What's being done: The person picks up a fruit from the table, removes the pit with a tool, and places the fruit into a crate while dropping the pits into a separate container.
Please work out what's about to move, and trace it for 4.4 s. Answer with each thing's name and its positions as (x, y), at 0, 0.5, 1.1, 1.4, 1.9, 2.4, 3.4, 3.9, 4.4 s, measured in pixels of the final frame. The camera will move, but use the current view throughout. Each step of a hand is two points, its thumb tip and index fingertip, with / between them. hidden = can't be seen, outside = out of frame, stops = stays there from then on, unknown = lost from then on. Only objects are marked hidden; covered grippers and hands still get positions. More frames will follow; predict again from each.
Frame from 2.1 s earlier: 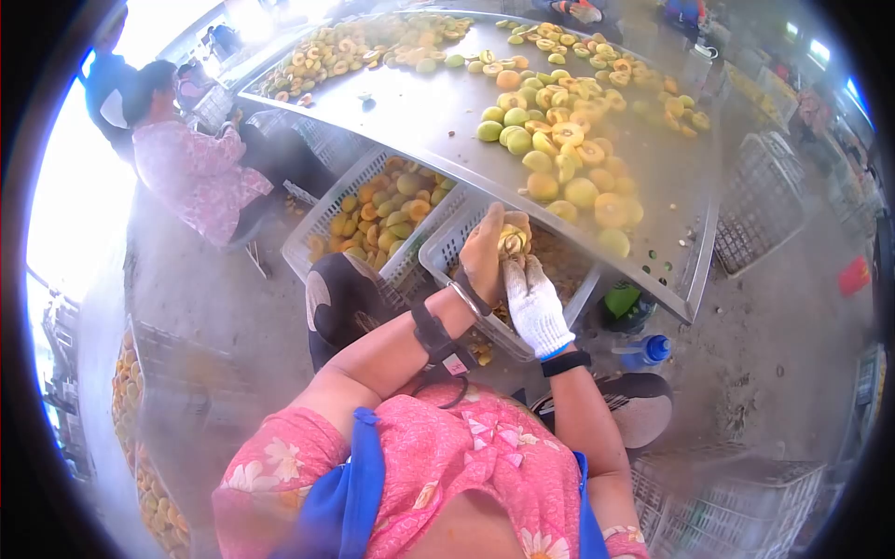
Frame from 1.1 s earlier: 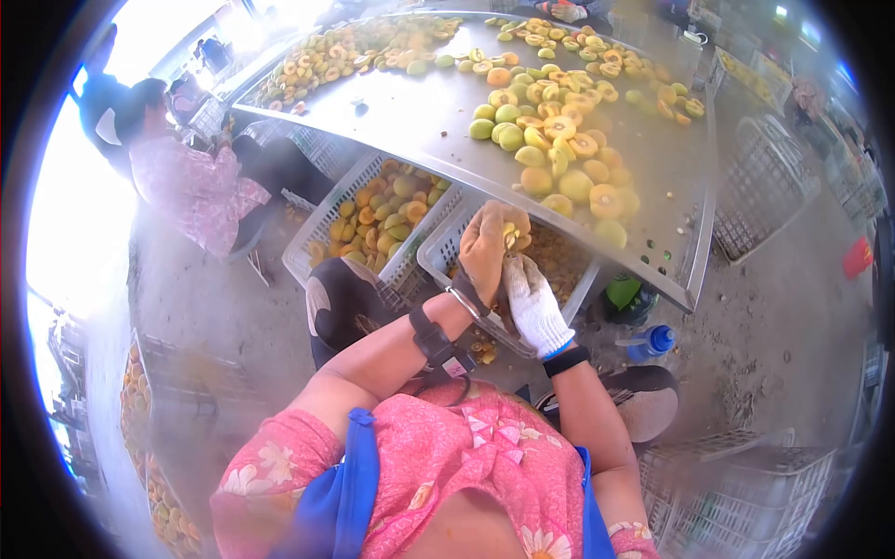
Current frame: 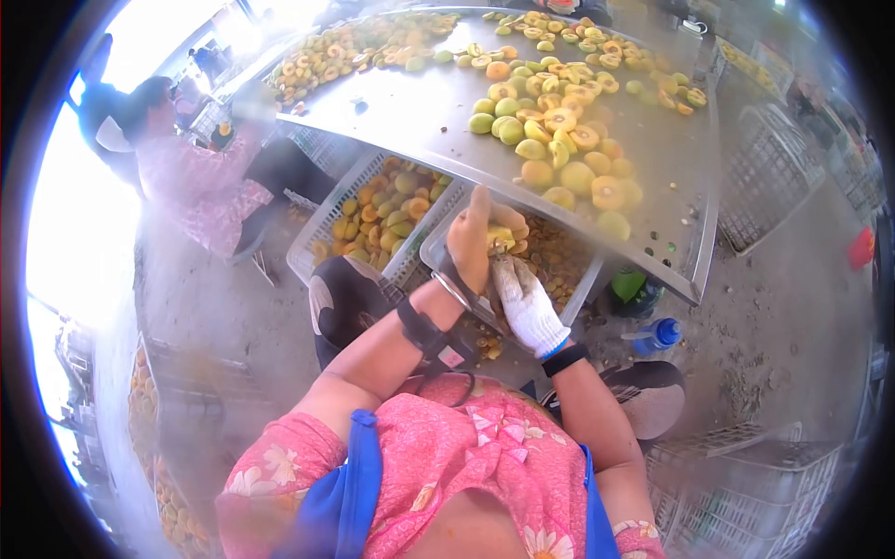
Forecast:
metal loop pitting tool: (501, 256) (503, 259) (494, 270) (535, 253) (539, 248) (547, 233) (519, 244) (503, 258) (498, 262)
yellow peach half: (499, 239) (513, 240) (500, 246) (421, 196) hidden hidden hidden hidden hidden
yellow peach half: (537, 173) (537, 173) (537, 173) (537, 173) (539, 170) (526, 169) (515, 227) (510, 240) (508, 247)
left hand: (480, 191)/(508, 218) (498, 194)/(520, 230) (496, 193)/(499, 234) (409, 166)/(425, 176) (549, 180)/(531, 154) (511, 151)/(531, 147) (497, 201)/(524, 203) (498, 192)/(526, 223) (508, 197)/(528, 241)
right hand: (499, 263)/(490, 272) (500, 265)/(490, 275) (509, 265)/(493, 290) (550, 248)/(527, 256) (551, 242)/(528, 253) (549, 237)/(533, 252) (516, 253)/(508, 259) (505, 265)/(492, 278) (504, 266)/(494, 290)

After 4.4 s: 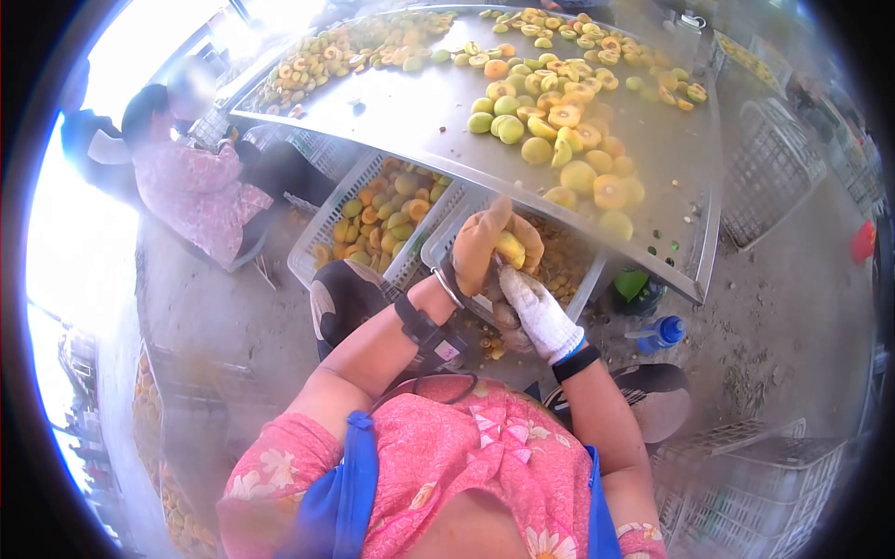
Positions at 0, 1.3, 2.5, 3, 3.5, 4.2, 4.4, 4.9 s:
metal loop pitting tool: (499, 266) (551, 256) (544, 249) (539, 253) (534, 258) (527, 253) (525, 250) (507, 267)
yellow-green peach half: (561, 198) (563, 203) (525, 216) (528, 227) (523, 232) (524, 227) (528, 223) (517, 253)
left hand: (508, 200)/(529, 244) (578, 208)/(560, 185) (531, 214)/(535, 197) (512, 192)/(546, 217) (528, 191)/(533, 228) (514, 198)/(537, 204) (503, 201)/(530, 211) (519, 205)/(530, 249)
right hand: (506, 270)/(496, 294) (564, 246)/(538, 250) (533, 263)/(537, 256) (528, 264)/(538, 256) (522, 262)/(531, 261) (531, 253)/(515, 266) (525, 258)/(511, 262) (518, 267)/(503, 295)

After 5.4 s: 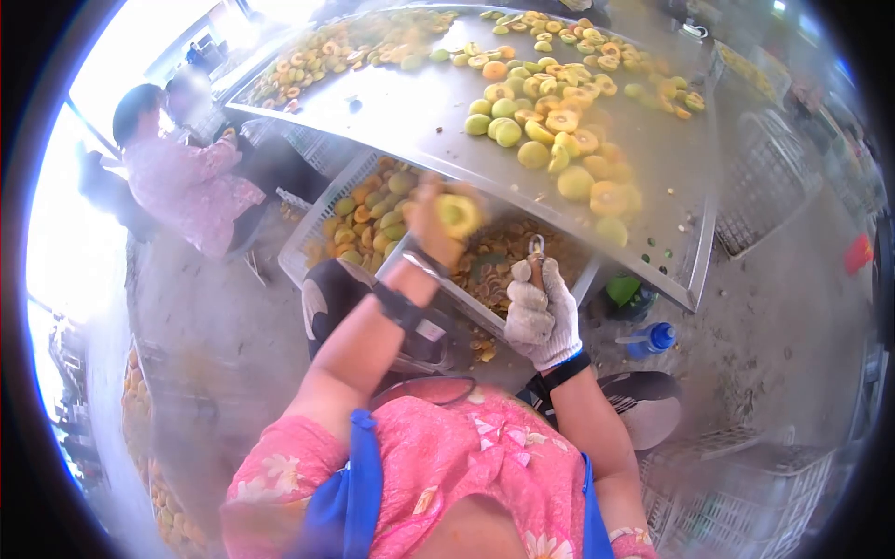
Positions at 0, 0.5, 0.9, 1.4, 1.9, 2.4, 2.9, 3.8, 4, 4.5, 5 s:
metal loop pitting tool: (537, 263) (549, 256) (573, 254) (547, 245) (533, 246) (520, 251) (515, 253) (527, 248) (520, 252) (509, 262) (488, 269)
yellow peach half: (575, 183) (575, 183) (575, 186) (531, 213) (528, 230) (521, 233) (517, 234) (523, 231) (520, 231) (519, 241) (501, 248)
left hand: (429, 175)/(466, 190) (573, 191)/(576, 162) (582, 199)/(584, 163) (505, 186)/(536, 196) (497, 197)/(530, 210) (495, 194)/(529, 213) (495, 196)/(526, 213) (499, 204)/(531, 208) (496, 203)/(525, 207) (507, 192)/(531, 224) (500, 194)/(523, 236)
right hand: (554, 259)/(532, 271) (562, 249)/(537, 257) (585, 249)/(558, 254) (545, 253)/(538, 256) (529, 259)/(531, 255) (518, 263)/(516, 263) (512, 266)/(508, 262) (523, 260)/(515, 255) (521, 258)/(506, 264) (512, 268)/(501, 274) (499, 267)/(485, 295)

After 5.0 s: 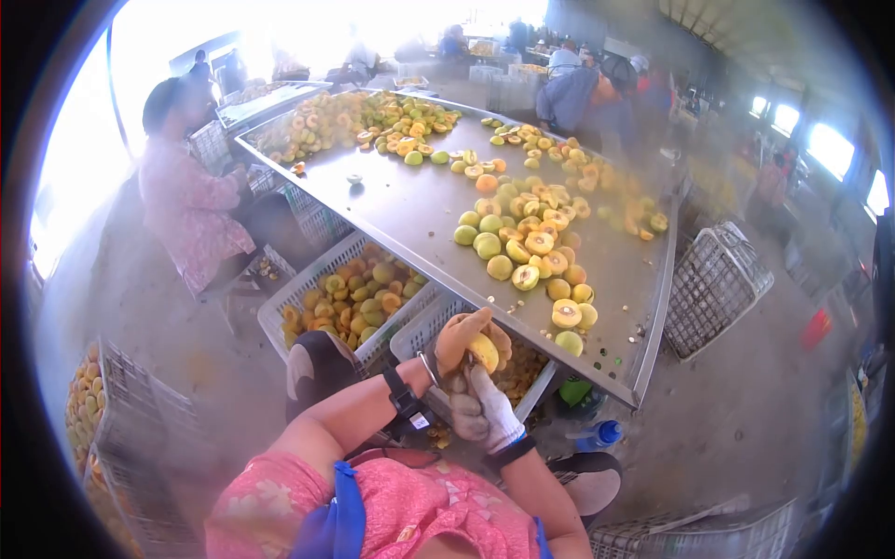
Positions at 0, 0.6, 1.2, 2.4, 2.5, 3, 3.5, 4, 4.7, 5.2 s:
metal loop pitting tool: (468, 366) (480, 366) (513, 375) (459, 330) (461, 331) (455, 340) (453, 338) (447, 346) (438, 354) (491, 340)
yellow peach half: (481, 351) (377, 272) hidden hidden hidden hidden hidden hidden hidden hidden
orange-yellow peach half: (566, 313) (566, 313) (568, 316) (450, 317) (452, 318) (452, 324) (453, 322) (444, 329) (448, 339) hidden
left hand: (487, 308)/(500, 343) (367, 246)/(377, 246) (570, 322)/(567, 297) (442, 302)/(458, 293) (436, 299)/(457, 297) (437, 294)/(459, 302) (434, 298)/(454, 303) (429, 288)/(457, 312) (454, 300)/(461, 340) (364, 252)/(368, 247)
right hand: (477, 366)/(463, 387) (493, 360)/(470, 367) (519, 368)/(503, 378) (450, 340)/(461, 334) (449, 350)/(457, 339) (446, 355)/(454, 345) (443, 348)/(449, 343) (444, 358)/(440, 362) (446, 355)/(429, 374) (505, 333)/(481, 343)

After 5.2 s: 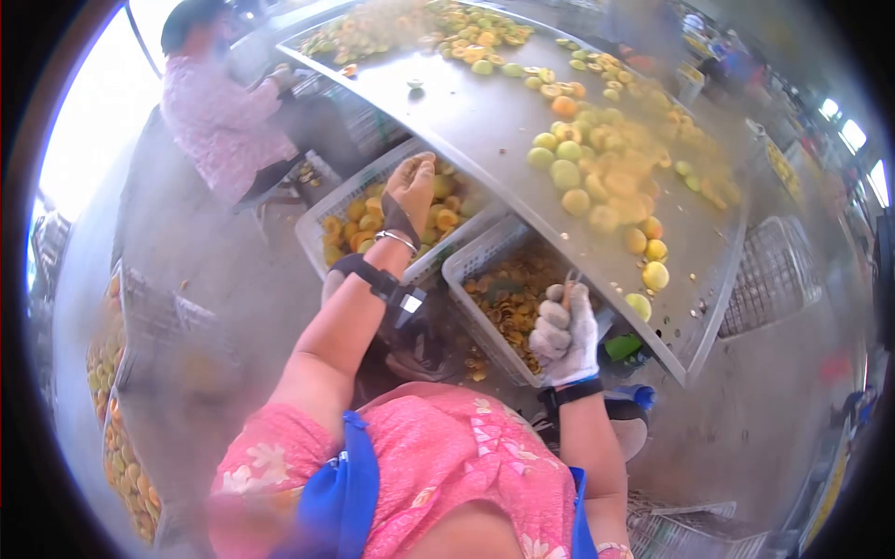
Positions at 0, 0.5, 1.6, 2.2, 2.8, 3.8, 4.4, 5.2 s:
metal loop pitting tool: (569, 291) (573, 288) (561, 283) (553, 286) (535, 296) (530, 300) (526, 310) (517, 313)
yellow-green peach half: (576, 201) (577, 214) (552, 265) (560, 268) (546, 282) (544, 282) (541, 298) (528, 294)
left hand: (428, 165)/(433, 159) (582, 221)/(588, 200) (554, 251)/(566, 241) (552, 230)/(574, 252) (546, 230)/(567, 273) (543, 238)/(559, 269) (559, 257)/(552, 298) (529, 246)/(538, 281)
right hand: (584, 286)/(559, 293) (583, 285)/(559, 292) (554, 291)/(558, 287) (545, 297)/(541, 290) (545, 307)/(526, 317) (534, 305)/(517, 305) (537, 306)/(518, 330) (533, 313)/(509, 332)

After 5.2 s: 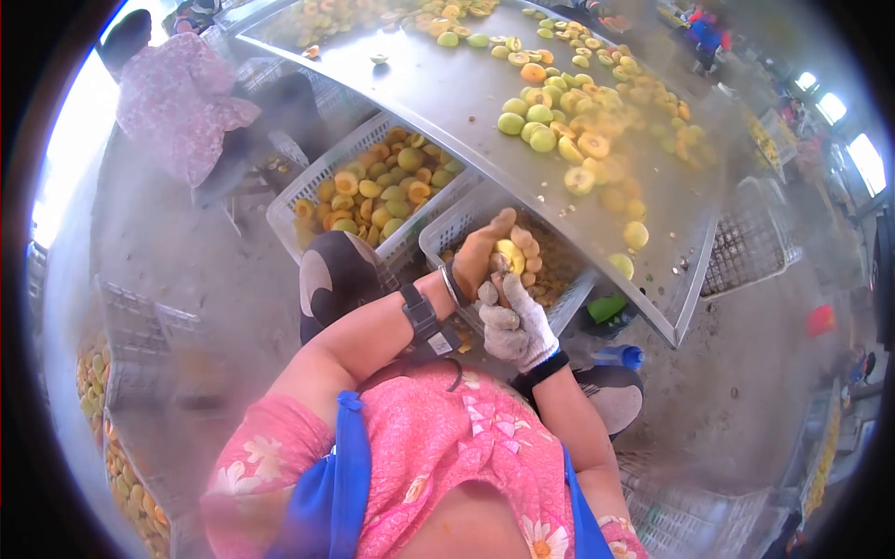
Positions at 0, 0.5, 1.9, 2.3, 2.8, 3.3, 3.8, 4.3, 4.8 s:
metal loop pitting tool: (499, 277) (560, 261) (686, 277) (686, 280) (606, 283) (545, 250) (531, 256) (526, 268) (522, 277)
large orange peach half: (593, 144) (593, 144) (600, 150) (580, 137) (528, 198) (533, 227) (535, 233) (534, 245) (536, 255)
left hand: (506, 208)/(518, 243) (428, 129)/(437, 128) (610, 152)/(604, 128) (588, 124)/(584, 117) (498, 172)/(533, 176) (550, 253)/(539, 207) (514, 204)/(542, 209) (525, 201)/(549, 222) (542, 216)/(556, 244)
right hand: (515, 276)/(492, 297) (551, 275)/(555, 270) (676, 276)/(685, 272) (676, 279)/(683, 278) (595, 287)/(588, 288) (537, 265)/(539, 262) (522, 279)/(527, 268) (519, 285)/(510, 289) (525, 282)/(511, 301)

